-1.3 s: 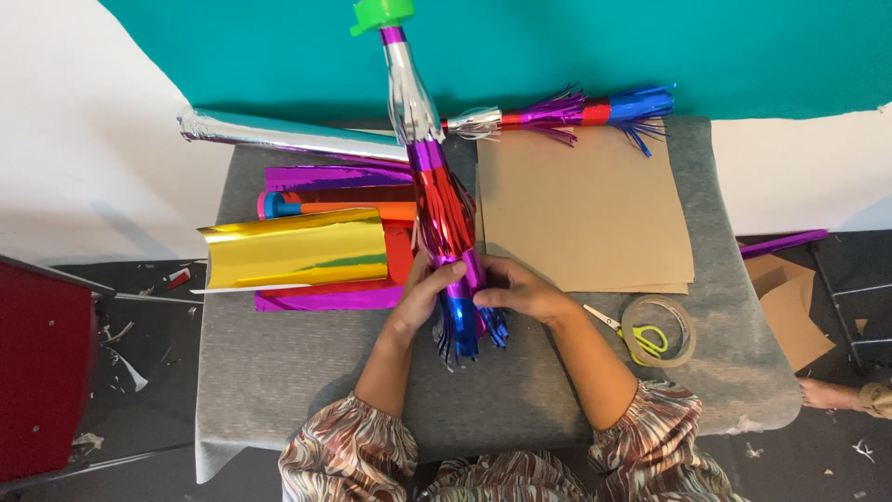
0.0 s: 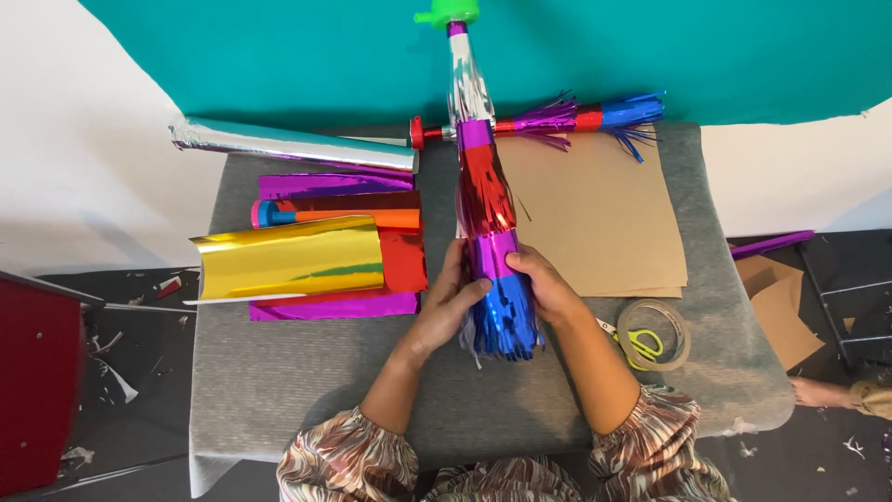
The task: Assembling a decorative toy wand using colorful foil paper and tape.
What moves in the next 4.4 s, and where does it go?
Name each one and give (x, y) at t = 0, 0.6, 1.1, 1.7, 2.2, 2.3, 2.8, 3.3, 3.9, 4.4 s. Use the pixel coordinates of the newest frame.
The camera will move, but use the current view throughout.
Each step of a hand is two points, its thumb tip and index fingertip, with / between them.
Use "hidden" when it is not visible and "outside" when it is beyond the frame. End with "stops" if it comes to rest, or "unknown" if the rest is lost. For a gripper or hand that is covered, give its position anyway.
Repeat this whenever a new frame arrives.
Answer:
foil-fringed toy wand with green cap: (482, 179) (486, 179) (491, 172) (459, 181) (441, 185) (438, 186) (446, 190) (448, 191) (461, 182) (462, 193)
left hand: (496, 276)/(475, 223) (500, 277)/(484, 225) (487, 263)/(464, 231) (460, 247)/(459, 222) (451, 250)/(455, 223) (450, 251)/(451, 221) (448, 254)/(460, 233) (444, 252)/(463, 237) (361, 240)/(387, 195) (474, 179)/(446, 162)
right hand: (500, 254)/(483, 243) (509, 253)/(486, 243) (498, 253)/(491, 230) (476, 292)/(466, 250) (462, 302)/(456, 248) (466, 299)/(457, 243) (489, 285)/(458, 241) (489, 289)/(461, 243) (463, 289)/(466, 244) (441, 280)/(465, 250)

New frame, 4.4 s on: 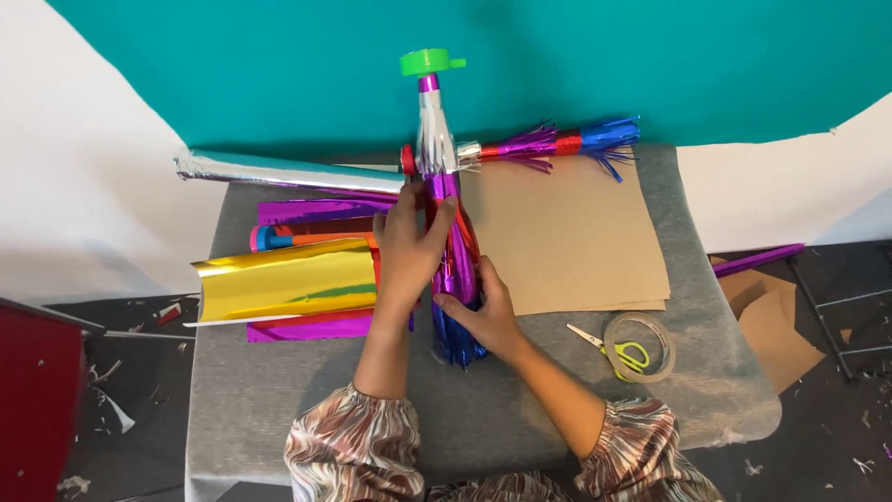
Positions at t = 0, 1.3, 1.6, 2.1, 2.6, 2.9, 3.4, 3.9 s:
foil-fringed toy wand with green cap: (446, 212) (459, 211) (457, 210) (452, 214) (463, 215) (479, 205) (476, 204) (465, 211)
left hand: (455, 198)/(430, 184) (480, 202)/(444, 176) (475, 198)/(452, 188) (470, 202)/(441, 184) (467, 193)/(463, 177) (473, 238)/(455, 183) (492, 226)/(465, 187) (460, 195)/(452, 174)
right hand: (428, 296)/(451, 267) (436, 300)/(461, 268) (436, 300)/(462, 271) (434, 302)/(464, 270) (466, 293)/(442, 285) (476, 273)/(460, 274) (465, 277)/(468, 260) (482, 289)/(471, 265)

